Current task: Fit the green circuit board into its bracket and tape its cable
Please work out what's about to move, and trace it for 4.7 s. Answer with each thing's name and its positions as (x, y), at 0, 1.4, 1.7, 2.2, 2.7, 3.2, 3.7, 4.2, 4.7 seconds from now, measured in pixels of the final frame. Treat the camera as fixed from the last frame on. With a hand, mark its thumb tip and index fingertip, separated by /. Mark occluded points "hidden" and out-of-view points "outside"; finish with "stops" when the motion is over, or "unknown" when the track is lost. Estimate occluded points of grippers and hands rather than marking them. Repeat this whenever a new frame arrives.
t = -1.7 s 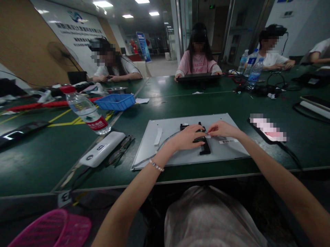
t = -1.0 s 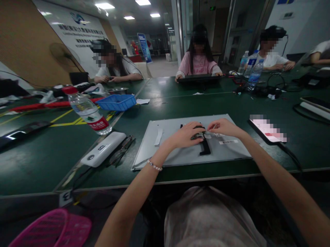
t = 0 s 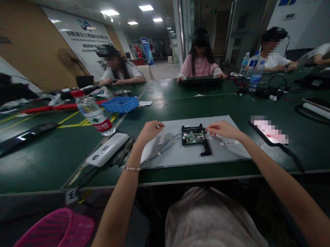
long white tape strip: (158, 139) (170, 141) (172, 143) (172, 144) (171, 141) (171, 141) (169, 137) hidden hidden
short white tape strip: (208, 136) (208, 137) (208, 137) (208, 137) (208, 137) (208, 136) (211, 137) (216, 133) (217, 133)
left hand: (162, 129)/(165, 127) (169, 144)/(172, 142) (170, 146)/(172, 143) (173, 146)/(172, 141) (168, 137)/(165, 129) (167, 134)/(169, 133) (173, 125)/(175, 123) (187, 125)/(188, 126) (196, 123)/(193, 124)
right hand: (208, 130)/(206, 133) (172, 165)/(169, 150) (170, 169)/(169, 152) (177, 170)/(173, 155) (214, 138)/(209, 133) (211, 136)/(209, 135) (210, 136)/(210, 136) (217, 130)/(217, 131) (217, 129)/(217, 130)

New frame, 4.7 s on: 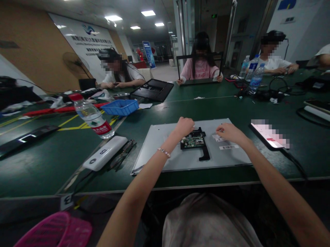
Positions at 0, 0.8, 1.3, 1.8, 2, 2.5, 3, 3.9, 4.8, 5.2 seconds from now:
short white tape strip: (217, 137) (216, 138) (217, 137) (218, 138) (217, 138) (217, 138) (217, 138) (217, 138) (214, 138) (208, 138)
left hand: (195, 126)/(192, 127) (165, 136)/(167, 130) (164, 133)/(167, 129) (181, 124)/(183, 119) (183, 131)/(184, 123) (187, 141)/(186, 127) (187, 141)/(187, 127) (187, 141)/(187, 125) (201, 147)/(205, 136) (202, 148)/(206, 137)
right hand: (217, 132)/(216, 133) (216, 137)/(214, 136) (218, 133)/(216, 133) (219, 132)/(219, 133) (223, 129)/(222, 130) (194, 128)/(192, 125) (195, 126)/(196, 127) (202, 128)/(200, 127) (216, 134)/(211, 132) (211, 137)/(208, 136)

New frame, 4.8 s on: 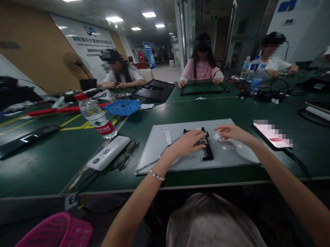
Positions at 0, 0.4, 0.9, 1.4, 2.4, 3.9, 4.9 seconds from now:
long white tape strip: (168, 137) (168, 137) (168, 137) (168, 137) (168, 137) (172, 137) (174, 147)
short white tape strip: (217, 137) (211, 138) (210, 139) (211, 142) stops
left hand: (205, 147)/(208, 136) (206, 148)/(209, 137) (206, 149)/(209, 138) (207, 150)/(211, 141) (205, 148)/(212, 143) (170, 130)/(170, 130) (170, 141)/(171, 141)
right hand: (219, 134)/(214, 132) (214, 137)/(211, 135) (213, 139)/(211, 138) (212, 141)/(212, 139) (213, 142)/(211, 142) (214, 139)/(209, 136) (180, 167)/(175, 157)

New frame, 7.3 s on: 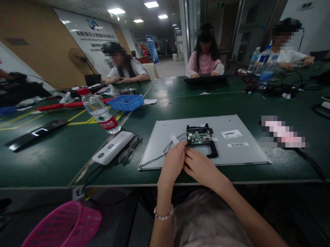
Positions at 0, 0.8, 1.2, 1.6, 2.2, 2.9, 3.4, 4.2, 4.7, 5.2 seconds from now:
long white tape strip: (175, 140) (174, 136) (173, 136) (172, 137) (172, 138) (172, 132) (172, 129) stops
short white tape strip: (215, 139) (219, 136) (224, 134) stops
left hand: (183, 149)/(189, 144) (180, 150)/(186, 144) (178, 150)/(186, 145) (179, 150)/(186, 145) (178, 150)/(185, 146) (169, 135)/(174, 134) (172, 137)/(176, 137) (189, 126)/(191, 123) (187, 126)/(189, 127) (187, 126)/(189, 126)
right hand: (184, 165)/(178, 157) (215, 137)/(213, 137) (234, 125)/(230, 127) (235, 128)/(231, 129) (235, 127)/(230, 129) (234, 126)/(228, 124) (203, 126)/(201, 125) (219, 120)/(215, 119) (214, 123)/(212, 124) (215, 124)/(213, 124)

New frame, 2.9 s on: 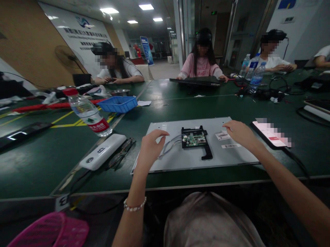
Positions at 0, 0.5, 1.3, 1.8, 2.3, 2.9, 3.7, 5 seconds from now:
left hand: (164, 138)/(169, 137) (167, 140)/(171, 140) (184, 129)/(186, 125) (182, 129)/(184, 129) (182, 129)/(184, 129) (193, 136)/(191, 130) (194, 140)/(192, 131) (193, 139)/(193, 131)
right hand: (228, 128)/(222, 127) (198, 128)/(197, 128) (214, 122)/(209, 122) (208, 126)/(207, 126) (210, 127)/(208, 126) (210, 126)/(209, 127) (200, 126)/(198, 127) (200, 126)/(194, 123)

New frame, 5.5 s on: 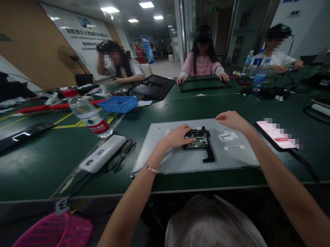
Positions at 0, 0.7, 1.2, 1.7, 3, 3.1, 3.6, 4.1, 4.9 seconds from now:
long white tape strip: (168, 132) (168, 132) (168, 132) (168, 132) (168, 132) (168, 132) (168, 132) (168, 132) (177, 139)
short white tape strip: (222, 137) (222, 137) (222, 137) (212, 137) (211, 140) stops
left hand: (195, 140)/(194, 131) (195, 139)/(194, 130) (196, 139)/(194, 129) (200, 137)/(202, 127) (206, 146)/(211, 144) (206, 146)/(211, 144) (207, 146)/(211, 142) (169, 127)/(169, 123) (170, 132)/(170, 133)
right hand: (219, 122)/(216, 122) (232, 133)/(229, 132) (224, 134)/(222, 134) (215, 138)/(214, 135) (213, 142)/(210, 140) (212, 142)/(210, 140) (213, 140)/(210, 140) (212, 134)/(210, 135) (207, 130)/(203, 130)

